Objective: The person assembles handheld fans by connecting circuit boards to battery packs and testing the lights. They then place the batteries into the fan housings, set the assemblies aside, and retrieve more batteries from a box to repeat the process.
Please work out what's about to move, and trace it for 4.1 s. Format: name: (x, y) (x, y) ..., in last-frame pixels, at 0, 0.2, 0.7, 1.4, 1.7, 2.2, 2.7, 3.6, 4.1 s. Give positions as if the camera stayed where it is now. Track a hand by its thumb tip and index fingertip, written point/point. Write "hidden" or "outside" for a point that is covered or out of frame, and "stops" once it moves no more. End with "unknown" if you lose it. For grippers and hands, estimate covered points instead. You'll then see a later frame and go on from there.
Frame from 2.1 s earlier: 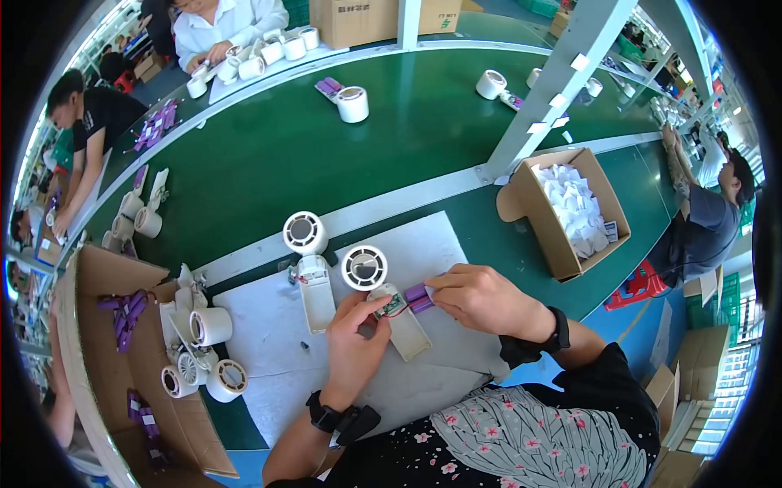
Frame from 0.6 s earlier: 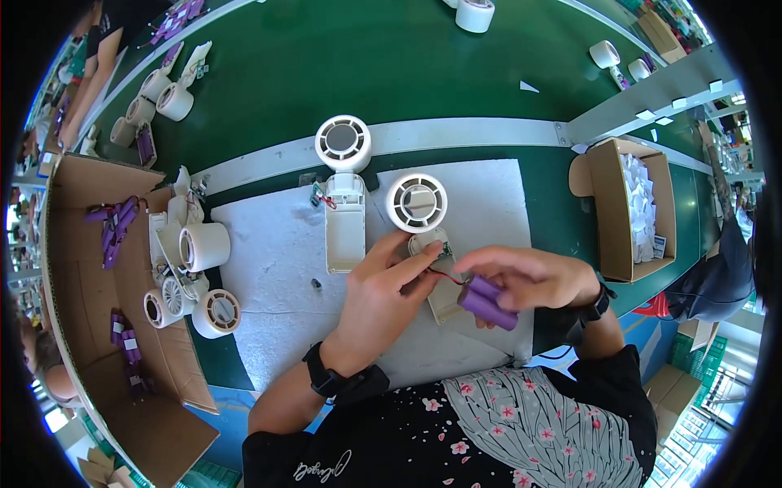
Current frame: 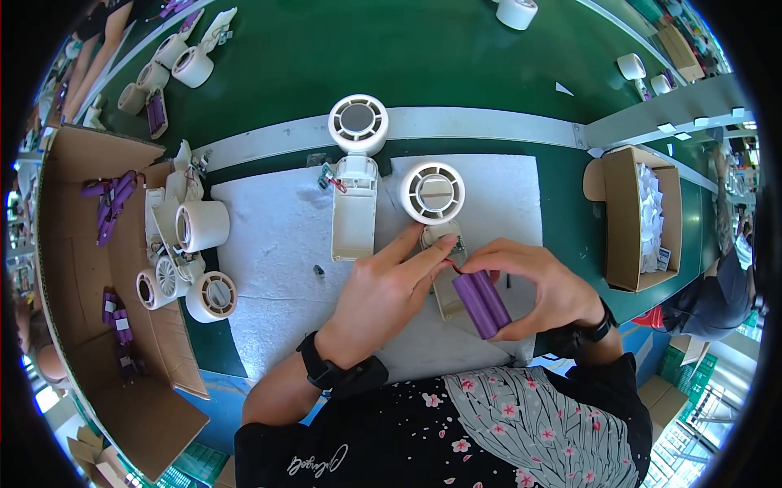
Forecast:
white handheld fan housing: (441, 232) (442, 230) (442, 230) (443, 226) (443, 229) (455, 187) (607, 37) stops
purple battery pack: (481, 303) (458, 299) (458, 291) (452, 280) (453, 286) (462, 248) (617, 65) stops
white handheld fan housing: (202, 52) (202, 52) (202, 52) (202, 52) (202, 52) (202, 52) (202, 52) (479, 249) (478, 246)
left hand: (440, 269)/(451, 239) (437, 269)/(452, 237) (429, 271)/(453, 239) (449, 285)/(458, 234) (448, 285)/(455, 233) (454, 267)/(458, 220) (380, 202)/(365, 161) (176, 229)/(151, 218) (128, 307)/(120, 302)
right hand: (494, 337)/(468, 270) (470, 332)/(452, 271) (475, 322)/(463, 286) (467, 310)/(456, 262) (468, 309)/(451, 262) (475, 261)/(470, 208) (362, 35)/(324, 2) (495, 151)/(527, 148) (511, 206)/(518, 190)

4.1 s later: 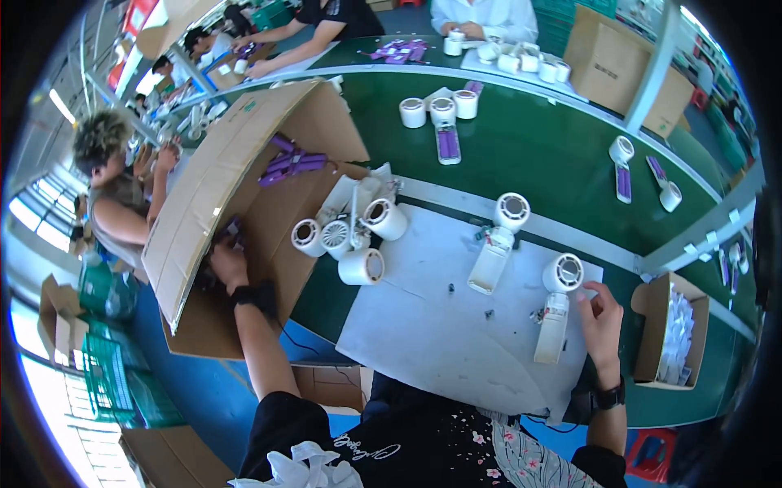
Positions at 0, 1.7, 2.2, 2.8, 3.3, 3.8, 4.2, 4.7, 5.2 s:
purple battery pack: hidden (230, 235) (231, 235) (230, 232) (230, 237) (529, 271) (588, 309) (561, 332) (553, 339)
small white backing paper: hidden hidden hidden hidden (232, 234) (528, 275) hidden hidden hidden
left hand: (235, 244)/(230, 236) (239, 240)/(228, 233) (249, 238)/(238, 232) (252, 243)/(240, 246) (233, 242)/(228, 235) (540, 290)/(530, 255) (540, 318)/(544, 296) (529, 328)/(540, 313) (522, 328)/(538, 312)
right hand: (579, 297)/(586, 290) (596, 288)/(592, 288) (594, 289)/(590, 289) (591, 288)/(588, 288) (562, 316)/(580, 277) (562, 318)/(560, 295) (587, 286)/(581, 292) (544, 325)/(547, 308) (543, 335)/(543, 299)

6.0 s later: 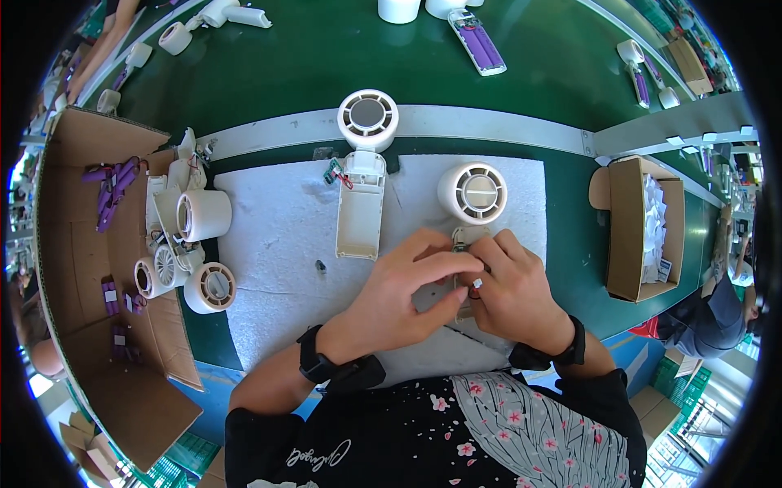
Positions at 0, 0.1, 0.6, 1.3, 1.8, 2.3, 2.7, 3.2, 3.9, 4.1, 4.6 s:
purple battery pack: (495, 287) (496, 287) (497, 287) (505, 279) (515, 266) (513, 263) (508, 267) (502, 272) (499, 283) (496, 283) hidden
left hand: (453, 290)/(471, 271) (454, 293)/(476, 275) (456, 278)/(458, 264) (454, 270)/(452, 261) (452, 266)/(448, 262) (446, 282)/(460, 244) (444, 281)/(452, 257) (442, 279)/(446, 250) (442, 277)/(461, 239) (442, 274)/(457, 239) (440, 272)/(453, 251)
right hand: (479, 290)/(470, 277) (479, 290)/(470, 275) (471, 287)/(472, 266) (475, 270)/(475, 262) (474, 266)/(472, 255) (475, 272)/(470, 264) (471, 272)/(470, 264) (469, 266)/(474, 261) (471, 269)/(472, 251) (466, 270)/(469, 242) (460, 267)/(463, 236)

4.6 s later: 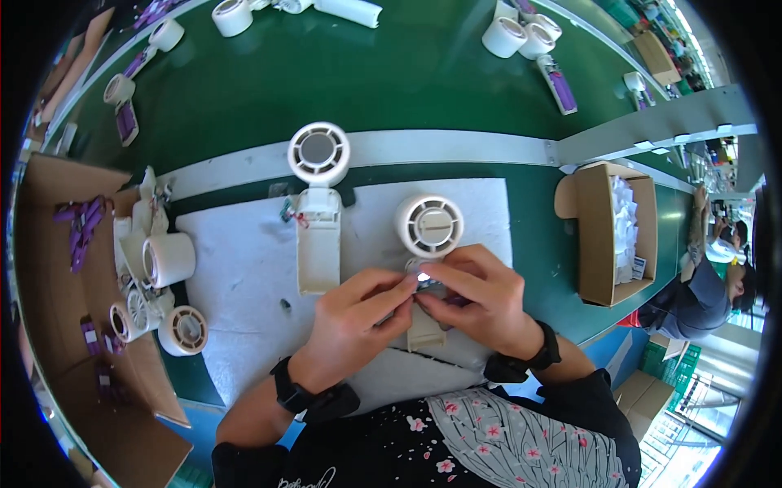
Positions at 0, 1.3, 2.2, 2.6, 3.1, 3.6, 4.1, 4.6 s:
white handheld fan housing: (426, 265) (432, 262) (426, 266) (436, 259) (437, 261) (433, 260) (438, 264) (447, 263)
white handheld fan housing: (502, 33) (502, 33) (502, 33) (539, 34) (560, 37) (565, 205) stops
white handheld fan housing: (323, 6) (323, 6) (323, 6) (323, 6) (323, 6) (323, 6) (453, 4) outside
left hand: (407, 298)/(418, 278) (420, 299)/(431, 260) (411, 292)/(436, 272) (417, 288)/(444, 270) (425, 294)/(449, 272) (429, 286)/(442, 267) (436, 289)/(451, 275) (439, 292)/(454, 275)
right hand: (427, 291)/(426, 262) (443, 286)/(442, 272) (443, 288)/(449, 272) (536, 31)/(559, 14) (560, 48)/(579, 36) (561, 171)/(570, 135) (470, 30)/(481, 16) outside

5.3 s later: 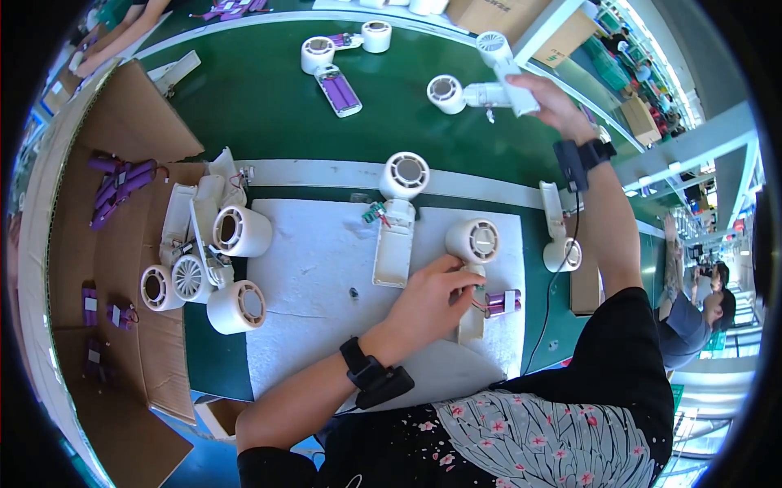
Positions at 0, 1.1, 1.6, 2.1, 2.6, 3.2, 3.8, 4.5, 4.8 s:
white handheld fan housing: (473, 272) (505, 286) (524, 269) (524, 263) (522, 268) (511, 284) (513, 277) stops
purple battery pack: (503, 303) (503, 303) (503, 303) (499, 305) (500, 303) (500, 305) (500, 304) (510, 330) (501, 332)
white handheld fan housing: (506, 70) (519, 223) (532, 228) stops
white handheld fan housing: (466, 94) (544, 208) stops
left hand: (468, 289)/(481, 279) (465, 294)/(479, 281) (455, 298)/(477, 280) (453, 301)/(470, 280) (453, 297)/(470, 277) (458, 298)/(474, 280) (452, 295)/(468, 277) (460, 298)/(474, 276) (460, 300)/(475, 278)
right hand: (508, 75)/(499, 75) (528, 244)/(536, 237) (508, 312)/(510, 290) (505, 321)/(508, 312) (509, 316)/(511, 309) (510, 314)/(514, 307) (500, 321)/(498, 284) (509, 370)/(482, 303) (495, 369)/(486, 303)

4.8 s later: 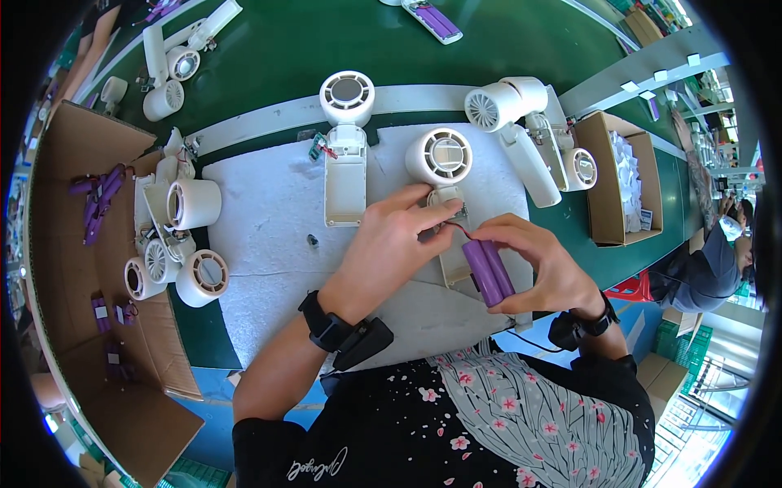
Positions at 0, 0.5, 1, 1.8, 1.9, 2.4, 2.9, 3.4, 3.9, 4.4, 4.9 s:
white handheld fan housing: (447, 196) (438, 193) (432, 193) (416, 177) (430, 181) (440, 199) outside stops
purple battery pack: (489, 272) (462, 260) (461, 254) (460, 253) (458, 252) (457, 248) (537, 40) stops
white handheld fan housing: (195, 46) (195, 46) (195, 46) (195, 46) (195, 46) (195, 46) (195, 46) (257, 24) (240, 43) (210, 214) (315, 164)
white handheld fan housing: (160, 82) (160, 82) (160, 82) (160, 82) (160, 82) (160, 82) (160, 82) (245, 39) (284, 38) (262, 104) (245, 190)
left hand: (444, 232)/(457, 204) (442, 227)/(458, 203) (443, 226)/(460, 201) (452, 255)/(455, 203) (452, 255)/(456, 205) (448, 248)/(453, 199) (430, 199)/(429, 164) (424, 187)/(427, 178) (440, 192)/(445, 185) (475, 270)/(478, 262) (137, 304)/(123, 290)
right hand: (495, 315)/(474, 234) (465, 293)/(457, 226) (467, 288)/(465, 250) (460, 283)/(453, 212) (457, 282)/(451, 208) (460, 288)/(448, 233) (463, 139)/(454, 95) (238, 22)/(281, 4) (268, 8)/(280, 23) (201, 135)/(223, 162) (387, 23)/(361, 36)

